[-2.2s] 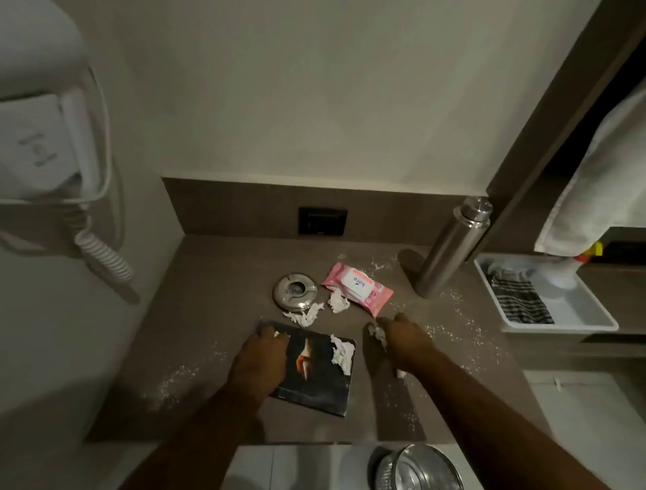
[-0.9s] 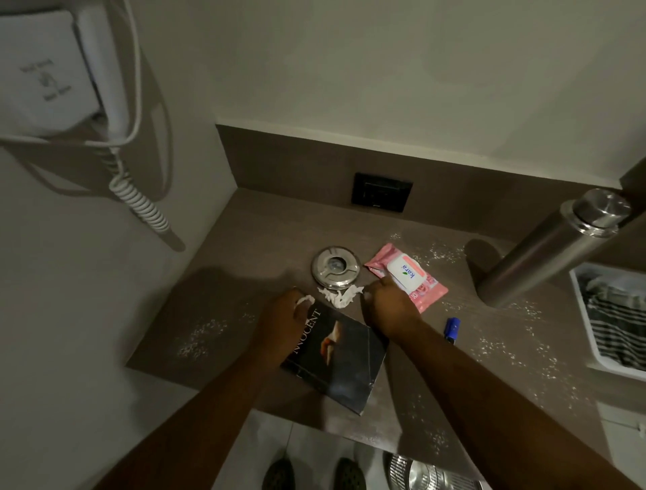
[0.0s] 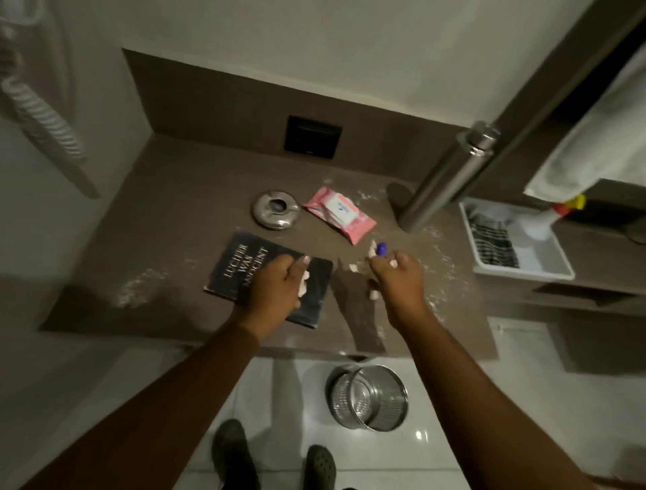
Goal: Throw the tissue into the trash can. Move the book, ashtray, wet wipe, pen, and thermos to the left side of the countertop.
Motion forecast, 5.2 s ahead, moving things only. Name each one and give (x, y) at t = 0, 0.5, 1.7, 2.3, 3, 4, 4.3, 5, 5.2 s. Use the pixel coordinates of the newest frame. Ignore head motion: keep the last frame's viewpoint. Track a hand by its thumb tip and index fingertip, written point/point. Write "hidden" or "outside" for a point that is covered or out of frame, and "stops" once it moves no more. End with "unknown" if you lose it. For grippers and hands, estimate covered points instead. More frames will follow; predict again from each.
crumpled white tissue: (371, 253) (453, 441) hidden hidden hidden hidden hidden hidden hidden
black paperback book: (266, 277) (266, 277) (266, 277) (273, 281) (254, 279) (186, 176) (179, 167) (162, 161) (162, 161)
round steel ashtray: (276, 209) (276, 209) (276, 209) (276, 209) (276, 209) (276, 209) (276, 209) (252, 193) (275, 209)
left hand: (306, 255)/(303, 278) (409, 424)/(408, 433) (411, 416)/(400, 416) (300, 323)/(299, 326) (261, 292)/(263, 294) (165, 225)/(165, 203) (146, 229)/(149, 217) (195, 206)/(194, 202) (256, 202)/(253, 208)
right hand: (370, 261)/(377, 267) (456, 435)/(450, 434) (468, 392)/(438, 407) (328, 282)/(338, 270) (288, 256)/(295, 266) (198, 202)/(205, 197) (185, 201)/(196, 186) (241, 171)/(244, 182) (288, 198)/(295, 205)

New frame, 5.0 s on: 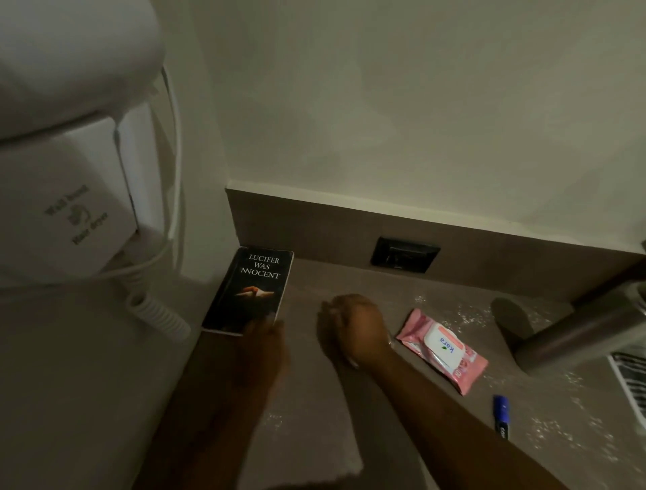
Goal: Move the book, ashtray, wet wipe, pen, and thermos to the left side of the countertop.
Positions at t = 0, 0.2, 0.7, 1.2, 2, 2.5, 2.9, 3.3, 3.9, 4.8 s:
round steel ashtray: (341, 328) (365, 344) (318, 285) (312, 276) stops
pink wet wipe pack: (442, 350) (442, 350) (442, 350) (442, 350) (311, 282) (248, 270) (242, 277) stops
marker pen with blue cap: (502, 422) (502, 422) (502, 422) (502, 422) (502, 422) (502, 422) (502, 422) (494, 434) (284, 276) (272, 281)
left hand: (282, 344)/(279, 335) (349, 345)/(344, 349) (305, 292)/(302, 291) (301, 293)/(307, 299) (297, 293)/(293, 288) (246, 281)/(230, 277) (400, 382)/(406, 379) (515, 465)/(489, 451) (283, 307)/(289, 303) (453, 351)/(449, 343)
right hand: (335, 312)/(335, 318) (382, 335)/(389, 340) (335, 289)/(338, 290) (354, 286)/(349, 284) (321, 292)/(322, 299) (253, 286)/(251, 288) (466, 354)/(465, 360) (485, 417)/(510, 441) (286, 261)/(291, 268) (588, 370)/(627, 392)

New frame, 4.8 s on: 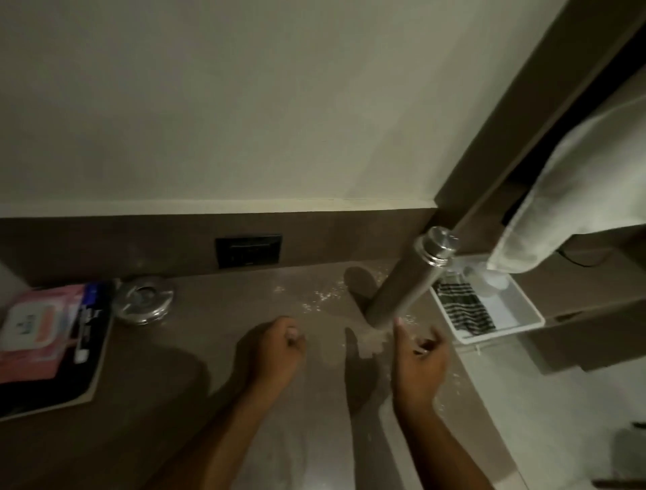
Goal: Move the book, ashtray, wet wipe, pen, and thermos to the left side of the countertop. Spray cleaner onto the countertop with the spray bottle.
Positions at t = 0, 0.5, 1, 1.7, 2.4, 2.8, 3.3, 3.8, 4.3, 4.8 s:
steel thermos: (410, 278) (384, 258) (195, 230) (179, 243) (189, 256) stops
spray bottle with yellow nozzle: (488, 279) (488, 279) (488, 279) (488, 279) (488, 279) (496, 274) (541, 309) (489, 426) outside outside
left hand: (302, 337)/(299, 329) (372, 259)/(380, 263) (192, 223)/(195, 223) (202, 290)/(182, 291) (487, 321)/(469, 309) (506, 303)/(485, 295) (579, 350)/(533, 305) outside/(506, 434) outside outside
right hand: (400, 318)/(430, 324) (362, 255)/(394, 228) (159, 219)/(198, 190) (194, 259)/(232, 229) (528, 295)/(537, 302) (507, 253)/(503, 260) (573, 277)/(573, 292) (491, 371)/(491, 390) (502, 469)/(495, 482) outside

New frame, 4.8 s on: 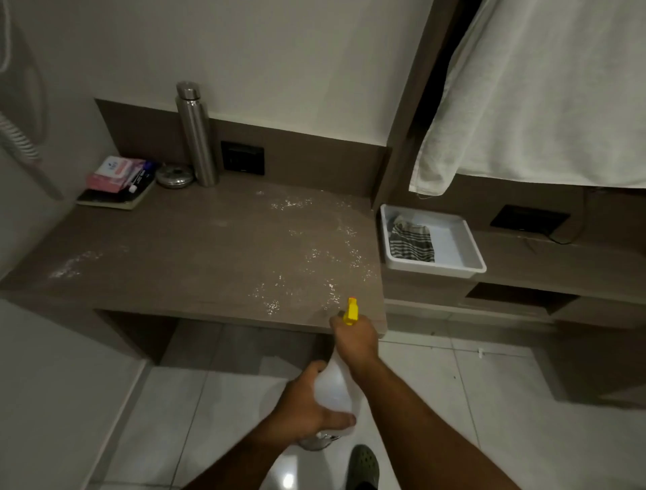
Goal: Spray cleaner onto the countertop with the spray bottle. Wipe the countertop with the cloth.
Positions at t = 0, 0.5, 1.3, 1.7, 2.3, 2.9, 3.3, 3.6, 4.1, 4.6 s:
spray bottle with yellow nozzle: (336, 382) (302, 396) (189, 357) (303, 353) (365, 304) (459, 231) (450, 236) (451, 231) stops
striped cleaning cloth: (411, 240) (411, 240) (411, 240) (411, 240) (411, 240) (411, 240) (411, 240) (417, 242) (418, 244) (320, 214)
left hand: (356, 423)/(334, 368) (324, 447)/(294, 388) (234, 372)/(200, 352) (322, 397)/(304, 340) (387, 346)/(364, 294) (460, 237)/(456, 233) (450, 229)/(447, 227) (413, 231)/(416, 233) (414, 226)/(416, 240) (300, 193)/(330, 228)
right hand: (332, 316)/(332, 329) (289, 340)/(296, 355) (116, 331)/(139, 335) (284, 297)/(289, 312) (347, 266)/(364, 285) (465, 212)/(477, 218) (459, 214)/(462, 215) (439, 240)/(444, 244) (431, 225)/(423, 224) (323, 188)/(320, 196)

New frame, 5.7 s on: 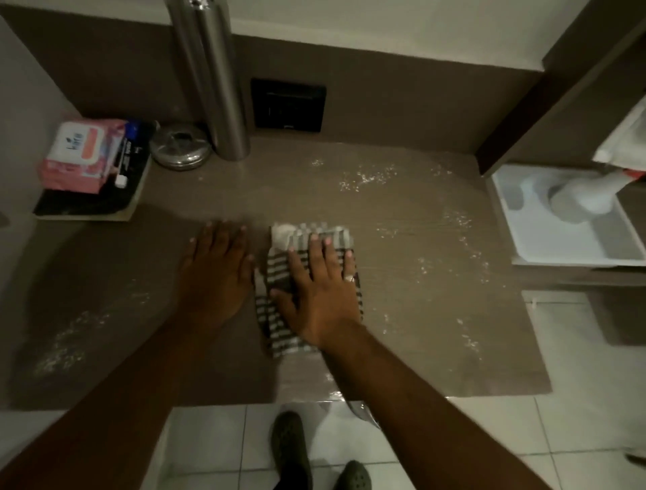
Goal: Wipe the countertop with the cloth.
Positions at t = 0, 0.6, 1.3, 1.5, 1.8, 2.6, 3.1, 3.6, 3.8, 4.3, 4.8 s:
striped cleaning cloth: (309, 287) (439, 266) (474, 254) (433, 192) (389, 172) (403, 182) (333, 196) (406, 251) (411, 310) (380, 352) (395, 289)
left hand: (247, 258)/(240, 238) (279, 270)/(261, 245) (277, 264)/(259, 246) (274, 266)/(257, 247) (275, 268)/(261, 247) (277, 267)/(260, 248) (279, 268)/(260, 251) (283, 265)/(262, 247) (283, 266)/(259, 246) (279, 270)/(258, 248) (277, 266)/(258, 245)
right hand: (276, 287)/(293, 243) (419, 248)/(450, 235) (456, 234)/(489, 227) (415, 173)/(448, 166) (369, 153)/(403, 152) (388, 181)/(385, 158) (311, 194)/(327, 166) (386, 246)/(408, 221) (396, 316)/(395, 267) (357, 363)/(359, 308) (374, 278)/(402, 247)

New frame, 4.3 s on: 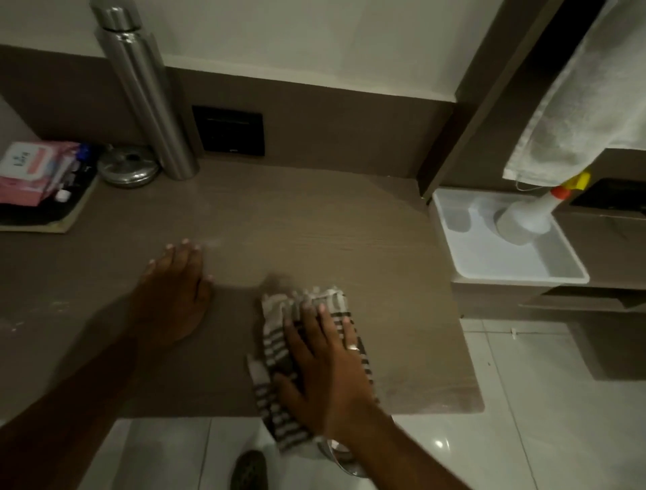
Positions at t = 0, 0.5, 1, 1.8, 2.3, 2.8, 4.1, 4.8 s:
striped cleaning cloth: (308, 366) (330, 302) (316, 307) outside outside (105, 312) (169, 236) (239, 195)
left hand: (210, 280)/(196, 260) (209, 277)/(198, 257) (356, 324)/(345, 290) (11, 314)/outside outside (149, 322)/(153, 280) (203, 223)/(171, 208) (272, 186)/(244, 168)
right hand: (275, 375)/(285, 319) (304, 289)/(338, 261) (409, 336)/(419, 331) (284, 321)/(305, 289) stops

